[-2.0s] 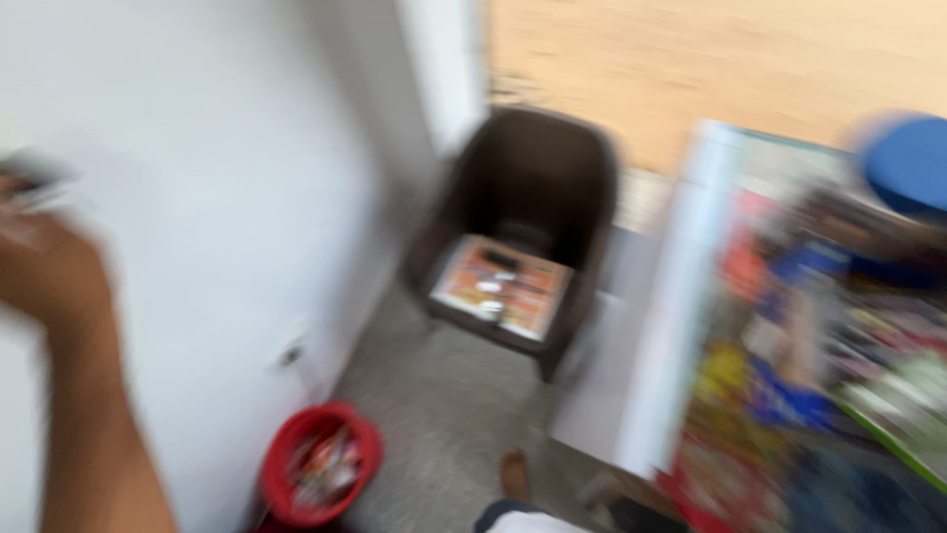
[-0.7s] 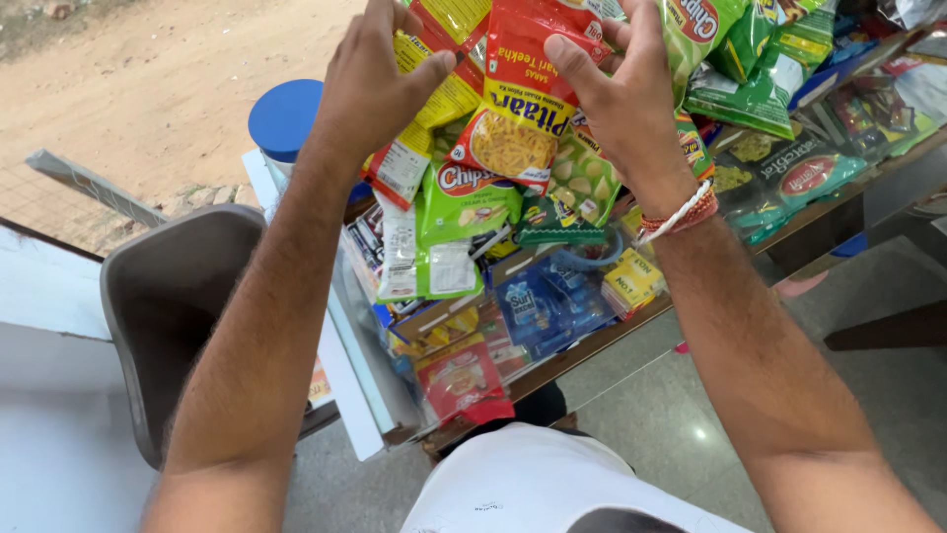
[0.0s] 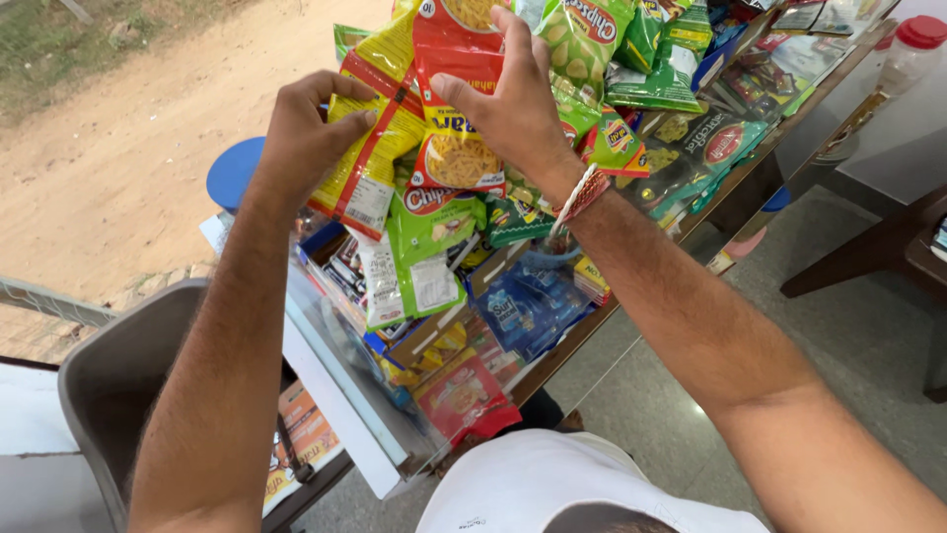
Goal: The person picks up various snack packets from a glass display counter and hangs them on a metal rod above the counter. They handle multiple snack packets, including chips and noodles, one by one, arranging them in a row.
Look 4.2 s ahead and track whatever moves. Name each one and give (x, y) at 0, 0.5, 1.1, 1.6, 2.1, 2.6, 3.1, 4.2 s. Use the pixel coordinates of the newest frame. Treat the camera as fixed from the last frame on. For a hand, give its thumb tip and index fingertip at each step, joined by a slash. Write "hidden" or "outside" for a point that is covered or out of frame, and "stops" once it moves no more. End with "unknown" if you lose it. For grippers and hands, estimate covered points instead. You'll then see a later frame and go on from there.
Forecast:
red and yellow Pitaara snack packet strip: (425, 104) (421, 106) (416, 101) (407, 94) (402, 85) (407, 121) (405, 116) (318, 54)
left hand: (372, 116)/(365, 97) (379, 118)/(369, 98) (386, 119)/(368, 94) (382, 115)/(366, 94) (397, 130)/(366, 73) (398, 148)/(369, 100) (390, 142)/(367, 97) (277, 55)/outside
right hand: (440, 85)/(502, 8) (436, 102)/(497, 26) (424, 123)/(480, 36) (414, 137)/(463, 43) (415, 149)/(444, 43) (424, 165)/(447, 78) (424, 168)/(445, 76) (353, 43)/(422, 32)

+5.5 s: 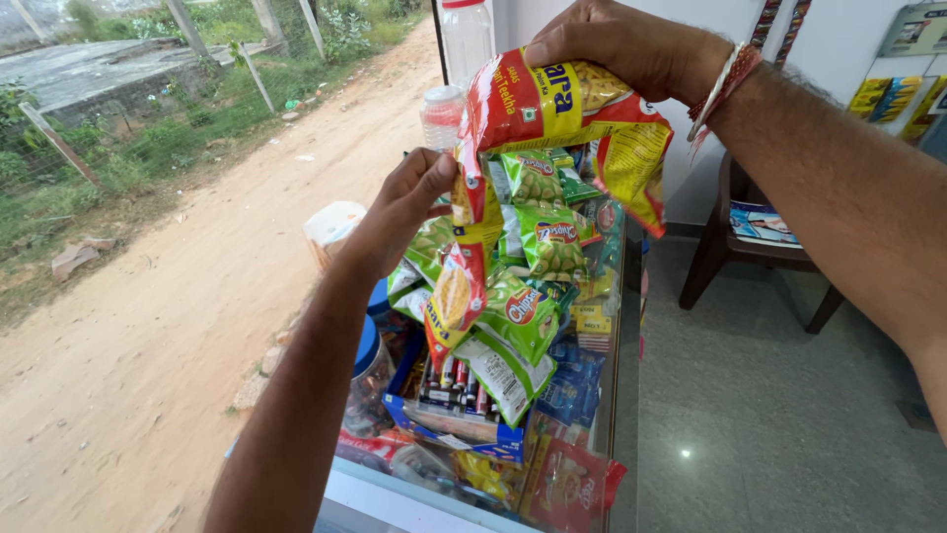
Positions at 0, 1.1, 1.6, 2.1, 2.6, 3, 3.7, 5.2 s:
red and yellow Pitaara snack packet strip: (525, 133) (500, 126) (484, 132) (492, 105) (497, 100) (359, 37) outside outside
left hand: (447, 165)/(467, 171) (456, 66)/(475, 124) (424, 85)/(443, 141) (410, 46)/(454, 69) (468, 159)/outside (313, 98)/outside outside unknown
right hand: (532, 60)/(528, 88) (565, 32)/(500, 89) (526, 20)/(487, 87) outside/(466, 30) outside/(441, 5) outside outside unknown

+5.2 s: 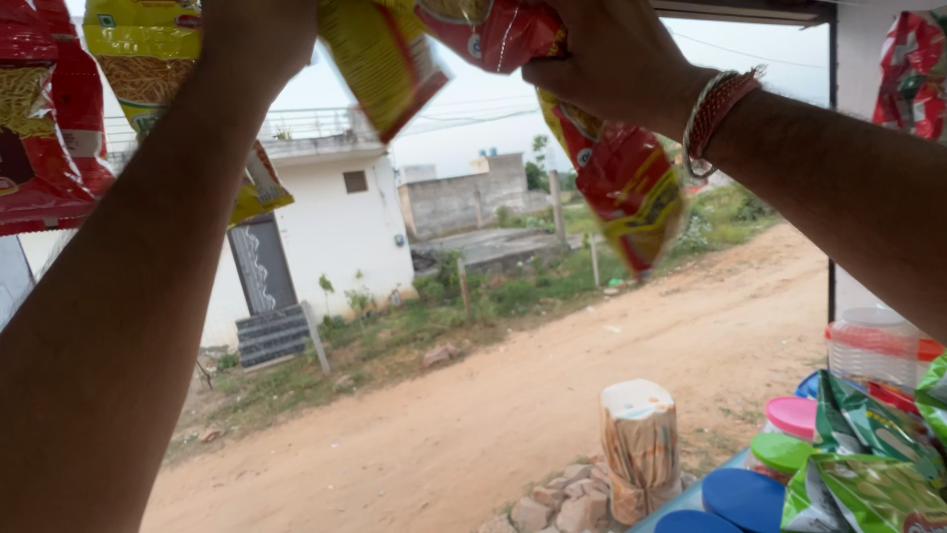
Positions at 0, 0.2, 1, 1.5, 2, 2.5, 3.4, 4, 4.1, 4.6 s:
red and yellow Pitaara snack packet strip: (511, 52) (554, 54) (548, 37) outside outside (426, 51) (386, 93) (375, 100) stops
left hand: (341, 20)/outside (372, 11)/outside outside outside outside outside outside (344, 22)/(301, 21) (338, 15)/(306, 19) (309, 13)/outside

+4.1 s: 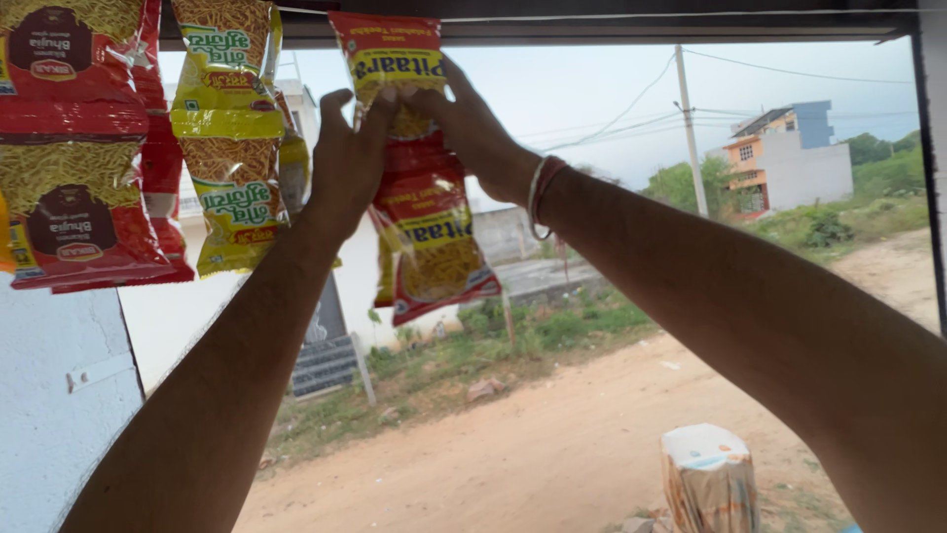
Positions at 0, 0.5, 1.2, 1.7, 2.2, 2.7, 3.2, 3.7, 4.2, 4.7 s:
red and yellow Pitaara snack packet strip: (417, 167) (419, 165) (423, 158) (434, 154) (442, 164) (443, 173) (423, 175) (457, 300) hidden hidden
red Bikaji Bhujia packet strip: (77, 136) (77, 136) (77, 136) (193, 152) (174, 155) (194, 215) (194, 215) hidden hidden hidden
yellow-green bhujia packet strip: (232, 133) (232, 133) (232, 133) (232, 133) (232, 133) (232, 133) (321, 197) (262, 243) hidden hidden
left hand: (385, 92)/(353, 95) (357, 92)/(277, 12) (214, 63)/outside (226, 95)/(141, 1) (204, 78)/outside (248, 82)/(184, 5) (323, 134)/(307, 85) (446, 227)/(431, 172) (798, 502)/(785, 429) outside
right hand: (410, 92)/(415, 59) (409, 86)/(416, 84) (422, 82)/(413, 111) (442, 74)/(443, 96) (452, 87)/(459, 110) (430, 106)/(459, 80) (417, 127)/(442, 69) (481, 239)/(477, 179) (814, 511)/(805, 414) outside

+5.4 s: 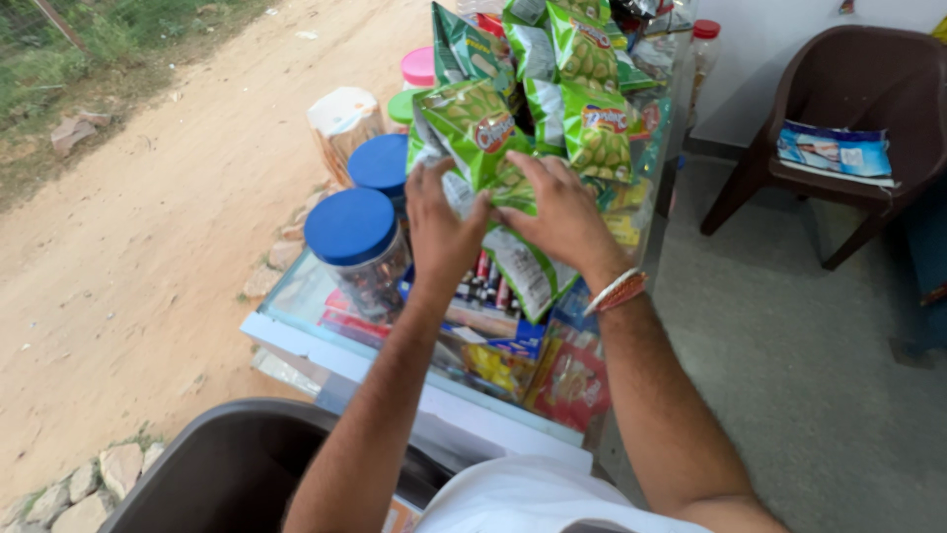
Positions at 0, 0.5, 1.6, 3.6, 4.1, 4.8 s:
light green Chipsee chips packet strip: (488, 178) (489, 175) (495, 157) (550, 61) (550, 44) (510, 11)
left hand: (485, 196)/(448, 161) (473, 198)/(440, 179) (480, 176)/(452, 151) (514, 45)/outside (506, 19)/outside outside
right hand: (496, 217)/(512, 153) (501, 232)/(519, 167) (510, 215)/(539, 157) unknown

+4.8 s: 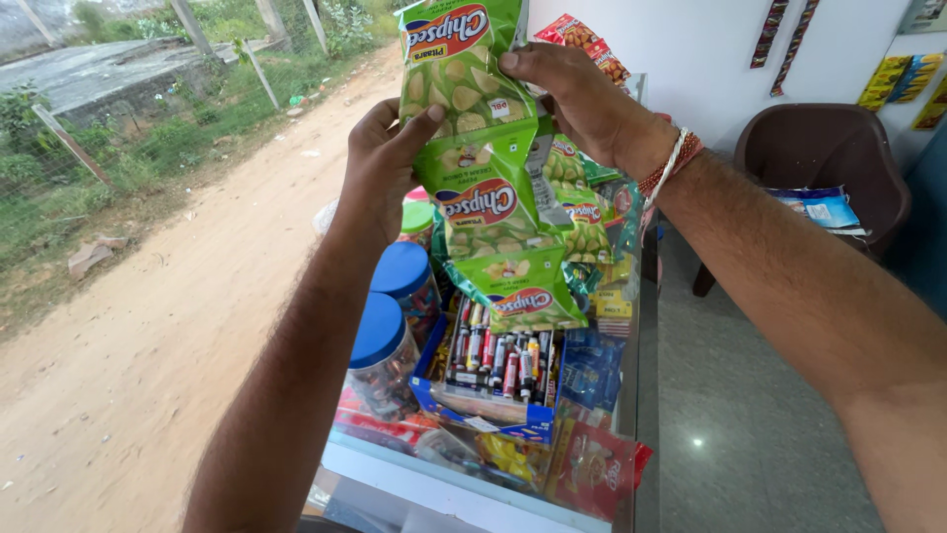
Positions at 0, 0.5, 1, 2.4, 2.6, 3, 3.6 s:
light green Chipsee chips packet strip: (481, 155) (490, 153) (468, 92) (502, 95) (513, 92) (495, 63) (501, 2)
left hand: (433, 108)/(435, 107) (438, 100)/(448, 94) (439, 91)/(426, 46) (426, 119)/(396, 86) (417, 104)/(409, 87) (432, 60)/(420, 44) outside
right hand: (512, 59)/(489, 74) (524, 35)/(496, 64) (475, 114)/(512, 0) (525, 85)/(543, 12) (546, 79)/(551, 26) (579, 69)/(568, 42) (539, 97)/(594, 7)

